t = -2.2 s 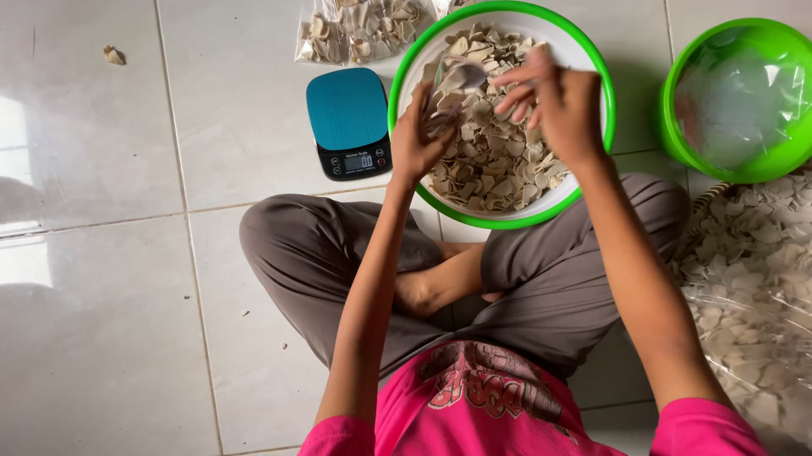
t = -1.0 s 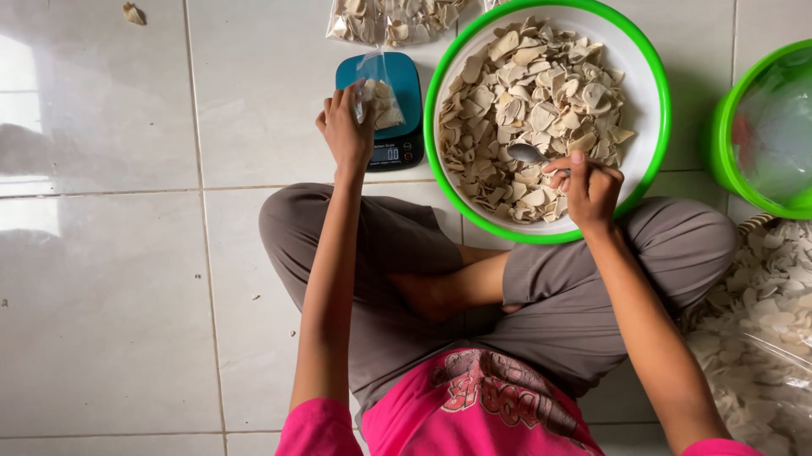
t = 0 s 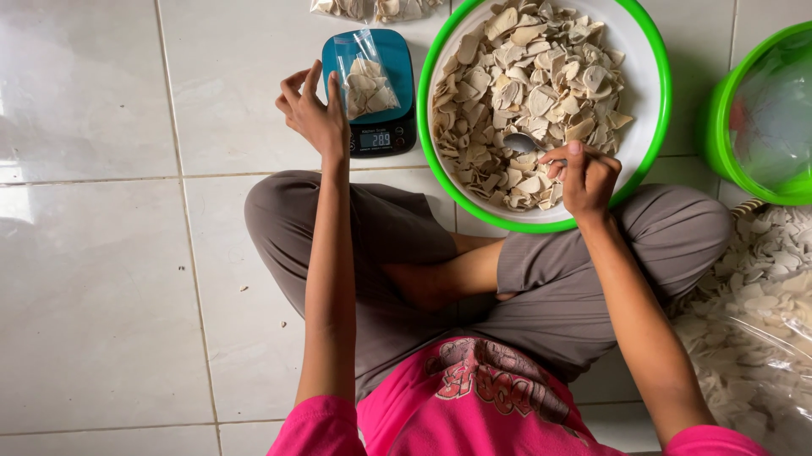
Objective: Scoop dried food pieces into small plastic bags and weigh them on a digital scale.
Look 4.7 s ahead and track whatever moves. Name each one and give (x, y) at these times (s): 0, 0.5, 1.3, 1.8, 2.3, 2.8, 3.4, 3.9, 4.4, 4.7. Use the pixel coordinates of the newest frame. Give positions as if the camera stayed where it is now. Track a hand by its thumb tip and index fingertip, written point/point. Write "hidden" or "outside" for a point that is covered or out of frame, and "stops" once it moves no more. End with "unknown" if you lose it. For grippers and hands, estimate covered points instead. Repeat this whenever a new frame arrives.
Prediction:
metal spoon: (528, 146) (517, 149) (517, 157) (509, 162) (507, 166) (512, 168) (529, 168) (573, 88) (573, 133) (556, 129)
small clear plastic bag: (367, 80) (367, 80) (375, 81) (367, 66) (451, 68) (480, 90) (489, 102) (486, 91) (369, 72) (367, 81)
left hand: (333, 73)/(321, 62) (359, 71)/(335, 66) (364, 81)/(350, 80) (353, 75)/(350, 86) (432, 66)/(428, 66) (507, 120)/(442, 58) (509, 126)/(481, 110) (501, 127)/(481, 78) (392, 83)/(364, 74) (373, 98)/(352, 87)
right hand: (577, 144)/(545, 162) (571, 140)/(536, 158) (575, 132)/(539, 160) (567, 138)/(530, 163) (535, 161)/(519, 172) (516, 157)/(525, 191) (636, 111)/(560, 152) (666, 100)/(592, 104) (668, 138)/(596, 143) (636, 132)/(574, 142)

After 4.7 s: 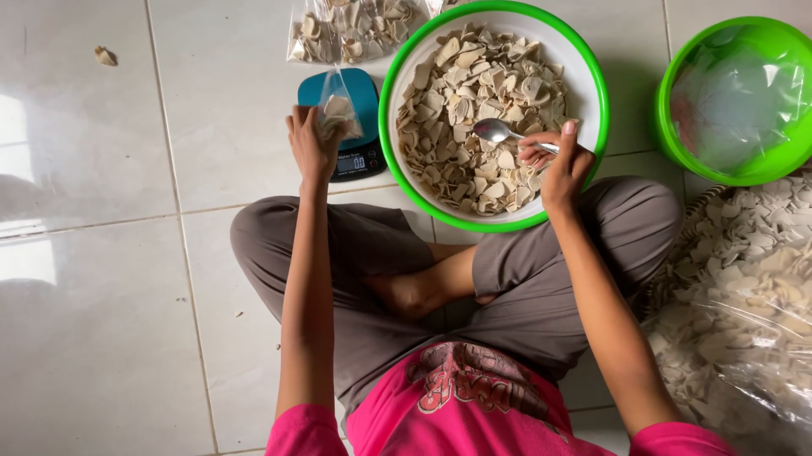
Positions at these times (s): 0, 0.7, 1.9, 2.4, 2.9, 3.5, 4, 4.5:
small clear plastic bag: (337, 111) (337, 111) (339, 105) (443, 133) (451, 147) (462, 148) stops
left hand: (345, 126)/(326, 118) (346, 115)/(302, 96) (355, 115)/(315, 101) (447, 144)/(447, 119) (447, 165)/(453, 133) (457, 167)/(457, 140) stops
right hand: (569, 125)/(521, 142) (551, 123)/(528, 139) (559, 128)/(530, 144) (596, 115)/(554, 134) (572, 130)/(539, 151) (503, 168)/(502, 163) (571, 94)/(540, 122) (513, 149)/(516, 151)

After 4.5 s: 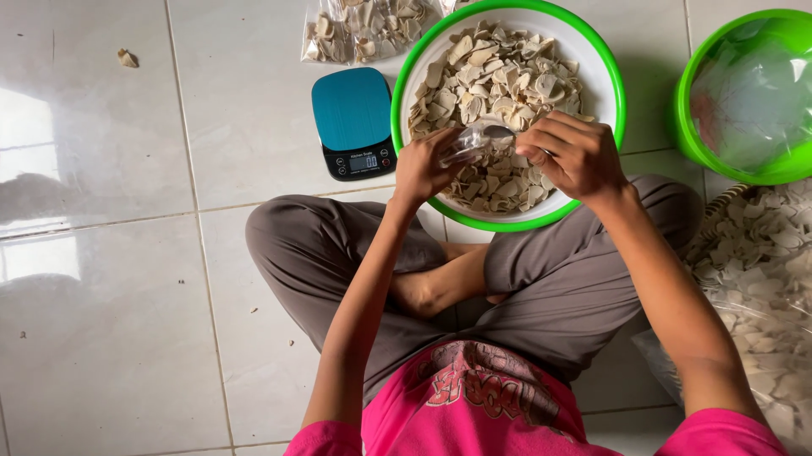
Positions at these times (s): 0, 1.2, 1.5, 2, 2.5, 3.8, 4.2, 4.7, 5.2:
metal spoon: (502, 132) (487, 138) (500, 134) (496, 135) (481, 140) (483, 133) (493, 131) (512, 113) (493, 115)
small clear plastic bag: (469, 142) (468, 141) (469, 142) (466, 144) (466, 146) (463, 141) (454, 132) (345, 96) (350, 101)
left hand: (464, 166)/(463, 135) (463, 164)/(461, 135) (464, 165)/(464, 135) (467, 165)/(458, 148) (481, 167)/(453, 153) (481, 159)/(453, 145) (466, 134)/(448, 113) (346, 93)/(320, 68) (343, 104)/(327, 78)
right hand: (519, 148)/(522, 150) (498, 122)/(505, 143) (562, 79)/(533, 116) (548, 115)/(523, 137) (553, 111)/(511, 146) (546, 129)/(511, 141) (602, 118)/(540, 141) (609, 93)/(550, 123) (597, 94)/(549, 124)

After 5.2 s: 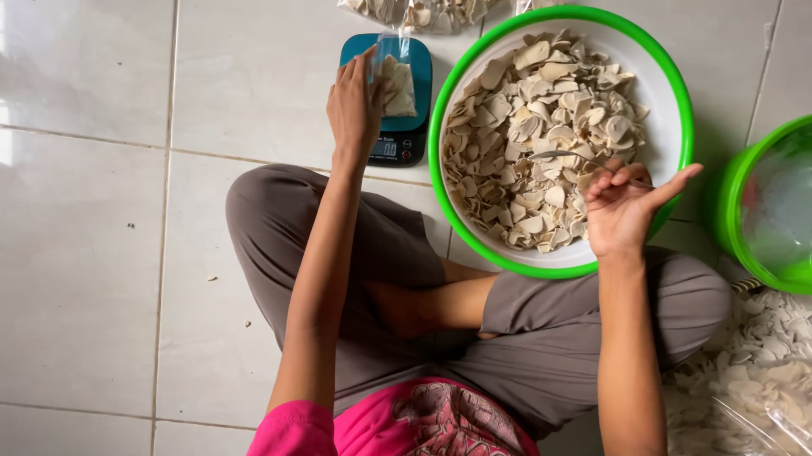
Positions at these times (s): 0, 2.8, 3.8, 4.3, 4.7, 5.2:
metal spoon: (561, 155) hidden (793, 361) outside outside outside
small clear plastic bag: (393, 81) outside stops
left hand: (382, 81)/(373, 45) (306, 51)/(311, 60) (243, 90)/(262, 99) (263, 94)/(277, 89) (267, 97)/(274, 82) (265, 103)/(276, 85)

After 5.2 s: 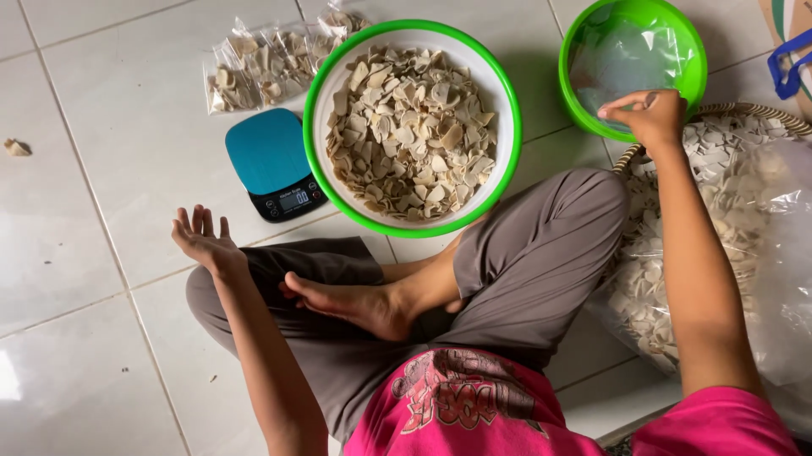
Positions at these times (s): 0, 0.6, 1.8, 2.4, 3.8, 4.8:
metal spoon: (648, 101) (676, 121) (683, 65) (549, 217) hidden (452, 178)
small clear plastic bag: hidden hidden (628, 84) (557, 118) (408, 266) (347, 161)
left hand: (173, 225)/(181, 207) (175, 220)/(180, 203) (186, 215)/(190, 198) (337, 227)/(349, 202) (429, 304)/(423, 310) (312, 144)/(331, 160)
right hand: (601, 110)/(608, 104) (625, 91)/(633, 78) (662, 63)/(656, 55) (572, 152)/(554, 136) (436, 294)/(418, 276) (464, 163)/(467, 188)

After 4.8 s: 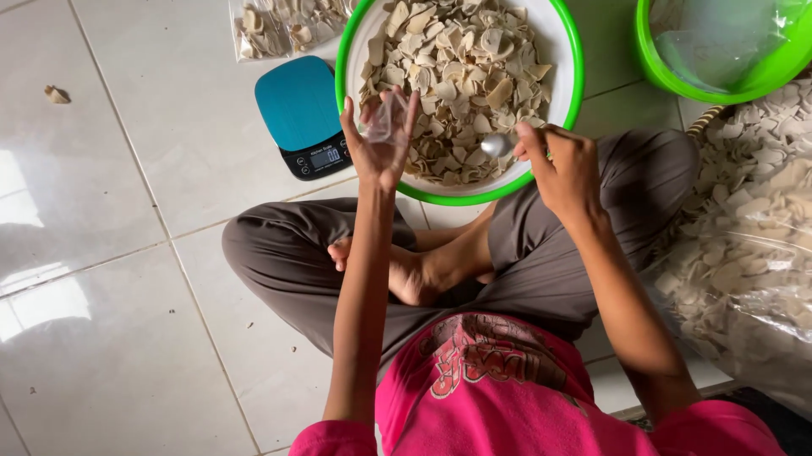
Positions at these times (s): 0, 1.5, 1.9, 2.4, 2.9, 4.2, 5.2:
metal spoon: (502, 146) (472, 129) (424, 96) (470, 131) (465, 149) (464, 51) (478, 129)
small clear plastic bag: (383, 120) (397, 108) (400, 103) (389, 102) (388, 98) (393, 84) (398, 84)
left hand: (346, 101)/(366, 119) (338, 103)/(371, 112) (348, 99)/(394, 81) (336, 93)/(383, 86) (338, 98)/(376, 78) (390, 99)/(390, 67) (380, 88)/(385, 78)
right hand: (519, 128)/(518, 158) (507, 56)/(492, 114) (442, 63)/(442, 91) (477, 129)/(487, 141) (463, 129)/(460, 151) (537, 45)/(502, 66) (525, 110)/(494, 132)

